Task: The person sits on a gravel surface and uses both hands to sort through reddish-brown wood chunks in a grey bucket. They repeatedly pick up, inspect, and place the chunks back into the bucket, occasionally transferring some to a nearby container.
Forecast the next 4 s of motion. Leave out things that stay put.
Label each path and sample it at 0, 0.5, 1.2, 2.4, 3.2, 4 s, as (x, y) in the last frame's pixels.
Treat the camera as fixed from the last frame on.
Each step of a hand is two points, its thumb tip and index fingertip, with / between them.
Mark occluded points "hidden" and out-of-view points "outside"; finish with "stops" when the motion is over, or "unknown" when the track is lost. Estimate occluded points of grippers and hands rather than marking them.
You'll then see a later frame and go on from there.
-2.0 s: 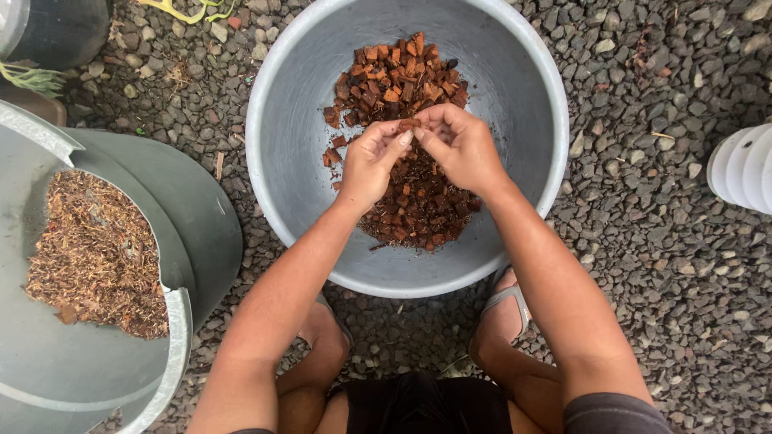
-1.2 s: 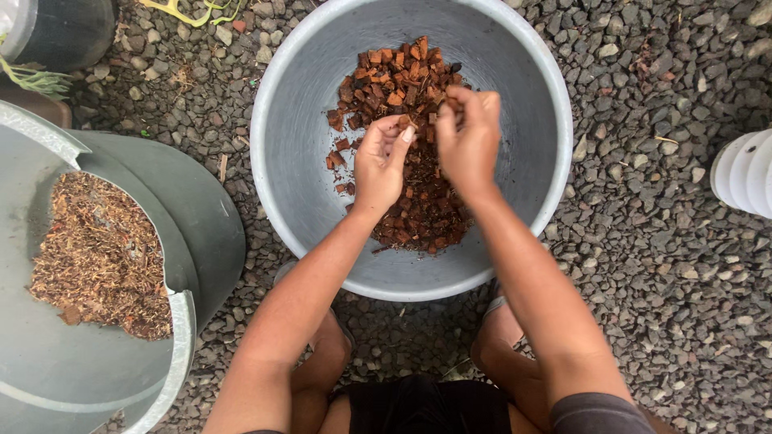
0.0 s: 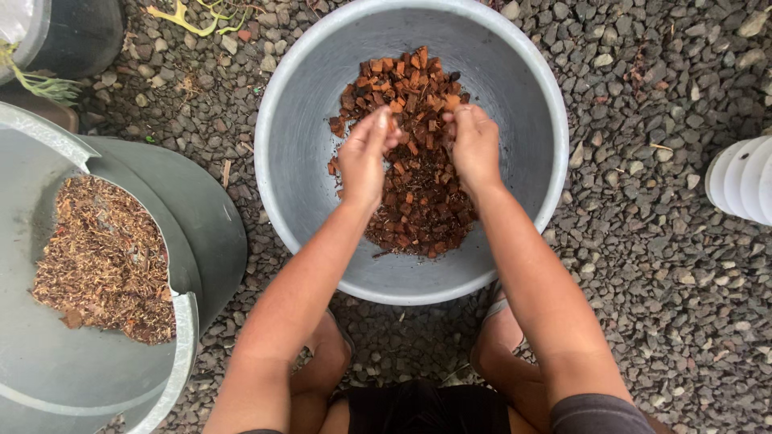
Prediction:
reddish-brown wood chunk: hidden hidden hidden hidden (434, 153) (423, 136)
left hand: (383, 116)/(393, 109) (411, 131)/(408, 112) (415, 133)/(416, 127) (417, 183)/(408, 178) (430, 162)/(431, 149) (417, 143)/(415, 135)
right hand: (455, 106)/(441, 116) (430, 133)/(435, 114) (419, 136)/(421, 121) (472, 198)/(473, 189) (442, 162)/(439, 154) (427, 144)/(425, 135)

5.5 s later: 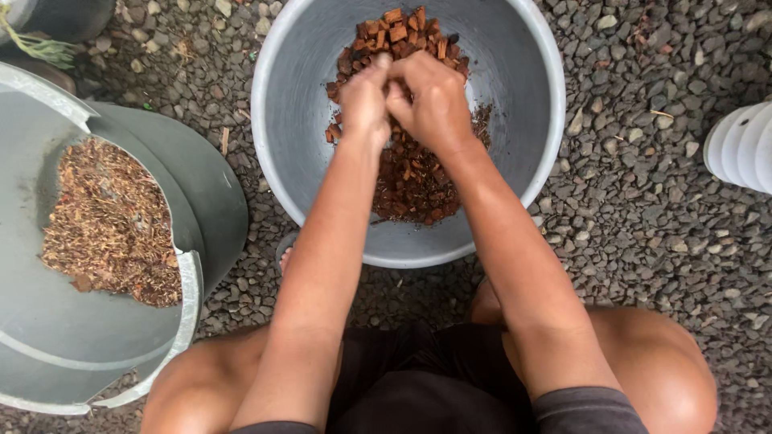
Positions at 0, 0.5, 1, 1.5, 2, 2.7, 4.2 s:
reddish-brown wood chunk: hidden hidden hidden (454, 153) (415, 90) (416, 81) (407, 87)
left hand: (382, 56)/(395, 60) (394, 149)/(383, 148) (404, 171)/(395, 162) (396, 146)/(405, 157) (413, 91)/(416, 85) (409, 85)/(409, 80) (405, 85)/(403, 79)
right hand: (394, 77)/(396, 69) (467, 167)/(471, 159) (458, 183)/(458, 174) (442, 159)/(442, 153) (417, 94)/(417, 78) (414, 82)/(414, 64) (410, 91)/(407, 78)

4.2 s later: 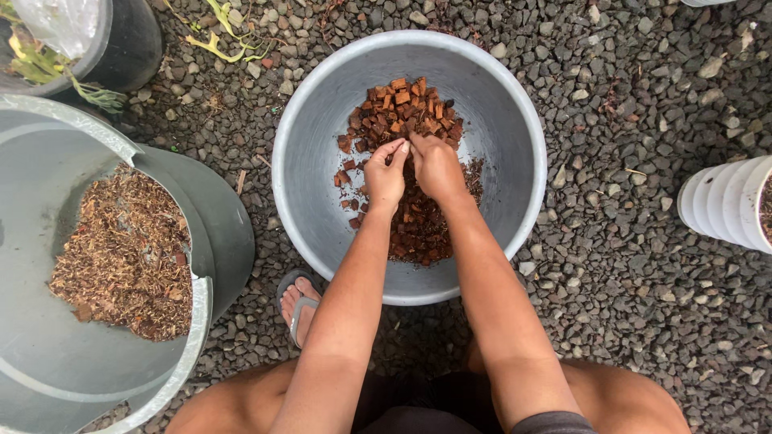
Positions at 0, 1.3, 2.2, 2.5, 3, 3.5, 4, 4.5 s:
left hand: (407, 139)/(405, 134) (403, 128)/(405, 121) (399, 131)/(403, 122) (410, 136)/(410, 130) (408, 133)/(411, 130) (401, 130)/(369, 112) (422, 201)/(408, 193) (422, 208)/(419, 203)
right hand: (411, 145)/(409, 133) (412, 124)/(411, 112) (402, 146)/(401, 132) (409, 146)/(408, 136) (406, 139)/(406, 128) (432, 123)/(444, 109) (429, 197)/(436, 182) (446, 212)/(448, 201)

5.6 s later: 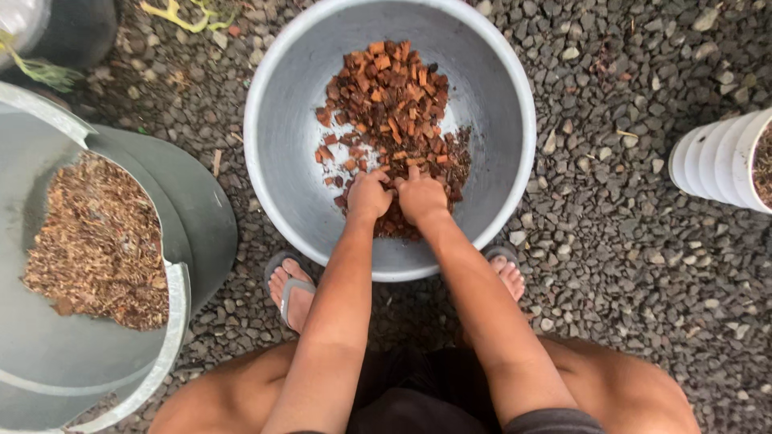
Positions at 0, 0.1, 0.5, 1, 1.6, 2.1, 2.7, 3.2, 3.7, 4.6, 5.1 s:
reddish-brown wood chunk: hidden hidden hidden hidden (420, 141) (412, 145) (410, 137) (398, 125) (395, 115) stops
left hand: (394, 190)/(387, 176) (398, 197)/(391, 188) (388, 195)/(375, 181) (398, 176)/(391, 152) (412, 143)/(414, 132) (404, 138)/(404, 131) (406, 130)/(412, 136) (397, 119)/(401, 126) (390, 106)/(396, 113) (396, 109)/(396, 103) (392, 108)/(396, 106)
right hand: (402, 197)/(402, 184) (412, 191)/(415, 184) (441, 205)/(451, 193) (414, 167)/(412, 149) (423, 145)/(422, 139) (413, 147)/(410, 133) (406, 144)/(409, 132) (401, 131)/(397, 119) (394, 122)/(396, 110) (401, 120)/(403, 110) (403, 119)/(402, 104)

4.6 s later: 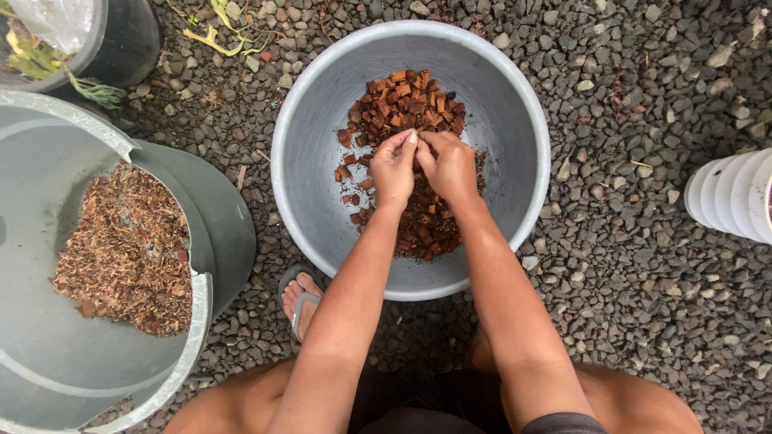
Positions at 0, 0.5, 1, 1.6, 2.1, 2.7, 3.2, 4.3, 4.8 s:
left hand: (414, 133)/(413, 127) (410, 131)/(413, 130) (413, 137)/(417, 131) (417, 136)/(418, 125) (404, 137)/(407, 130) (405, 136)/(409, 135) (386, 123)/(378, 115) (408, 232)/(404, 222) (408, 239)/(413, 227)
right hand: (418, 143)/(420, 134) (421, 143)/(420, 128) (421, 145)/(419, 134) (424, 146)/(423, 140) (418, 142)/(415, 130) (413, 148)/(415, 136) (447, 141)/(442, 134) (425, 235)/(434, 223) (437, 234)/(431, 222)

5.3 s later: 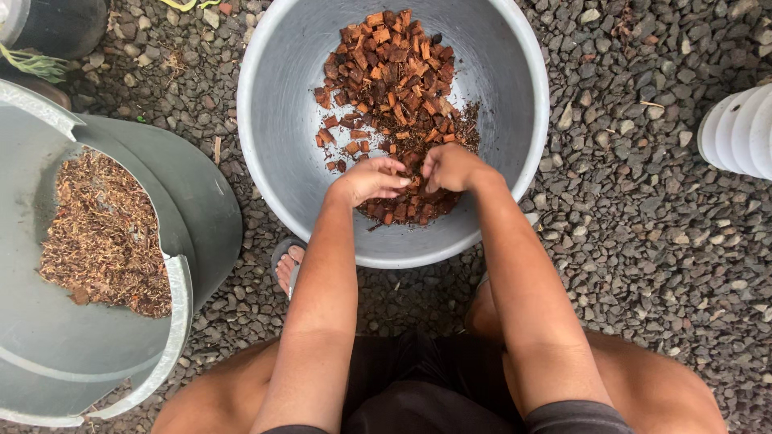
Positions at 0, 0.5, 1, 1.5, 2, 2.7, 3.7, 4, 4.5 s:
reddish-brown wood chunk: (421, 176) (411, 133) (410, 109) (406, 98) (415, 99) (406, 96) (394, 99) (390, 100) (399, 95)
left hand: (408, 182)/(405, 167) (397, 151)/(398, 132) (406, 110)/(406, 103) (402, 100)/(398, 88) (408, 107)/(407, 98) (395, 99)/(402, 90) (365, 87)/(351, 78) (378, 90)/(393, 77) (398, 91)/(402, 80)
right hand: (430, 189)/(427, 177) (421, 131)/(419, 123) (413, 114)/(414, 101) (413, 103)/(412, 90) (415, 101)/(415, 95) (423, 77)/(428, 54) (436, 79)/(445, 62) (390, 119)/(395, 96) (404, 98)/(402, 92)

